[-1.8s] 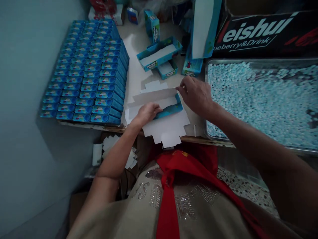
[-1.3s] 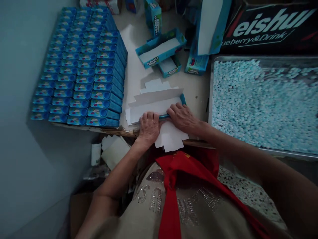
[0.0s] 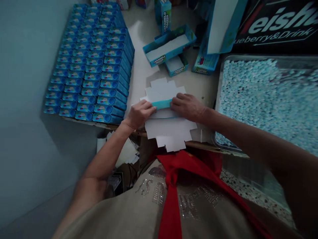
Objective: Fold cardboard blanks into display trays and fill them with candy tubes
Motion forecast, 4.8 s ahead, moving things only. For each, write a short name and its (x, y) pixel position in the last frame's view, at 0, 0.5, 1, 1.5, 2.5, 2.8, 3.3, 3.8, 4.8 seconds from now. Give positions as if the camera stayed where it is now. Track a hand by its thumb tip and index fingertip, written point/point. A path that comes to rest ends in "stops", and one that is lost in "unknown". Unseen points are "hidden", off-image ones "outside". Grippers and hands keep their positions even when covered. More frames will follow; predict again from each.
blue and white cardboard tray blank: (164, 110) (164, 108) (168, 107) (173, 117) (174, 127) (173, 127) (173, 127) (172, 127) (173, 130)
left hand: (155, 111)/(155, 113) (156, 101)/(154, 99) (155, 102)/(158, 103) (162, 102)/(163, 102) (159, 111)/(159, 103) (159, 110)/(161, 104) (160, 105)/(159, 104) (157, 105)/(157, 106) (163, 116)/(168, 108)
right hand: (172, 107)/(172, 111) (174, 100)/(175, 99) (177, 101)/(175, 100) (173, 103)/(173, 91) (183, 111)/(182, 104) (182, 112)/(182, 104) (184, 113)/(183, 103) (179, 113)/(174, 97) (182, 115)/(182, 103)

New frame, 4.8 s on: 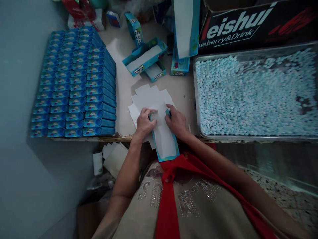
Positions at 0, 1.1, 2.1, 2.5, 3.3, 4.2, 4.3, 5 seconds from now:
blue and white cardboard tray blank: (163, 131) (163, 131) (165, 132) (163, 133) outside stops
blue and white cardboard tray blank: (148, 97) (148, 97) (148, 97) (148, 97) (157, 121) (160, 120) (162, 121) (161, 118)
left hand: (152, 120)/(156, 112) (152, 110)/(155, 113) (155, 113)/(156, 112) (150, 107)/(148, 104) (146, 107)/(141, 91) (136, 106)/(134, 96) (141, 108)/(136, 98) (140, 107)/(142, 94)
right hand: (169, 116)/(167, 105) (167, 111)/(163, 111) (161, 110)/(161, 110) (163, 106)/(161, 108) (169, 79)/(168, 76) (168, 96)/(167, 91) stops

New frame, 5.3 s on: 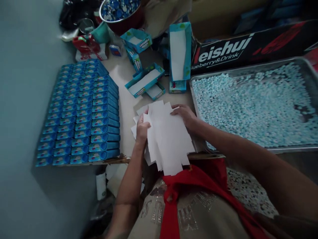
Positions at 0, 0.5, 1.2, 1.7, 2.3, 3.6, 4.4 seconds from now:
blue and white cardboard tray blank: (167, 137) (169, 143) (166, 140) (167, 142) (159, 128) (156, 133) (166, 134)
left hand: (151, 125)/(152, 110) (150, 129)/(150, 118) (143, 112)/(146, 114) (152, 121)/(151, 119) (155, 105)/(149, 106) (166, 143)/(160, 137) (152, 129)/(154, 135)
right hand: (171, 113)/(169, 109) (171, 120)/(164, 118) (166, 117)/(160, 106) (157, 117)/(158, 116) (164, 109)/(164, 106) (170, 137)/(167, 136) (183, 123)/(171, 129)

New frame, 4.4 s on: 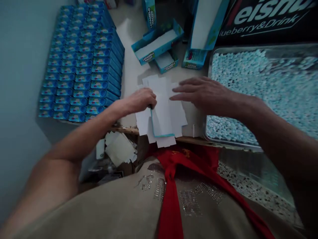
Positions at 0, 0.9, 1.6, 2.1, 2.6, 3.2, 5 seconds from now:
blue and white cardboard tray blank: (163, 112) (148, 109) (161, 123) (160, 122) (162, 119) (167, 117) outside
blue and white cardboard tray blank: (145, 119) (145, 119) (145, 119) (145, 119) (145, 119) (145, 119) (157, 112)
left hand: (150, 104)/(151, 111) (152, 117)/(148, 118) (161, 109)/(149, 97) (149, 111)/(148, 103) (150, 102)/(151, 104) (157, 100)/(158, 101) (149, 93)/(145, 76)
right hand: (184, 102)/(170, 107) (157, 122)/(158, 118) (178, 115)/(169, 116) (171, 108)/(166, 101) (170, 103)/(169, 107) (174, 102)/(171, 103) outside

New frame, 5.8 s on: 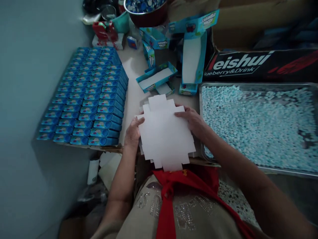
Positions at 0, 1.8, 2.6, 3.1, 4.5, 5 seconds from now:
blue and white cardboard tray blank: (166, 133) (170, 138) (169, 138) (171, 139) (168, 139) (175, 109)
left hand: (145, 115)/(146, 109) (162, 124)/(163, 118) (159, 116)/(153, 110) (156, 108)/(157, 114) (159, 112)/(155, 110) (187, 136)/(186, 127)
right hand: (175, 114)/(173, 106) (177, 115)/(175, 114) (176, 118)/(170, 104) (173, 119)/(171, 114) unknown

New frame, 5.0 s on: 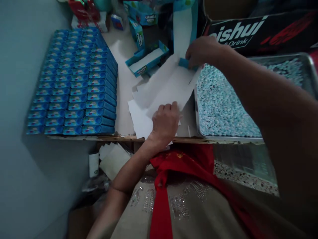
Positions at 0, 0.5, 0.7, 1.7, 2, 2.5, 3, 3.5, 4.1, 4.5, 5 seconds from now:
blue and white cardboard tray blank: (166, 90) (147, 115) (151, 114) (154, 117) (156, 117) (155, 109) (147, 116) (145, 115) (157, 121) (162, 125) (163, 125)
left hand: (181, 116)/(179, 107) (160, 128)/(159, 126) (162, 118)/(159, 124) (156, 127)/(152, 127) (151, 128)/(152, 130) (142, 93)/(144, 87) (145, 119)/(144, 120) (146, 126)/(144, 127) (154, 106)/(148, 99) (152, 113)/(154, 106) (156, 110)/(156, 108)
right hand: (179, 58)/(187, 66) (175, 107)/(173, 104) (177, 110)/(175, 103) (163, 125)/(166, 124) (170, 135)/(163, 129) (166, 115)/(161, 117) (153, 119)/(149, 117) (149, 123)/(151, 122) (168, 117)/(164, 122) (171, 110)/(170, 100) (170, 109)/(173, 103)

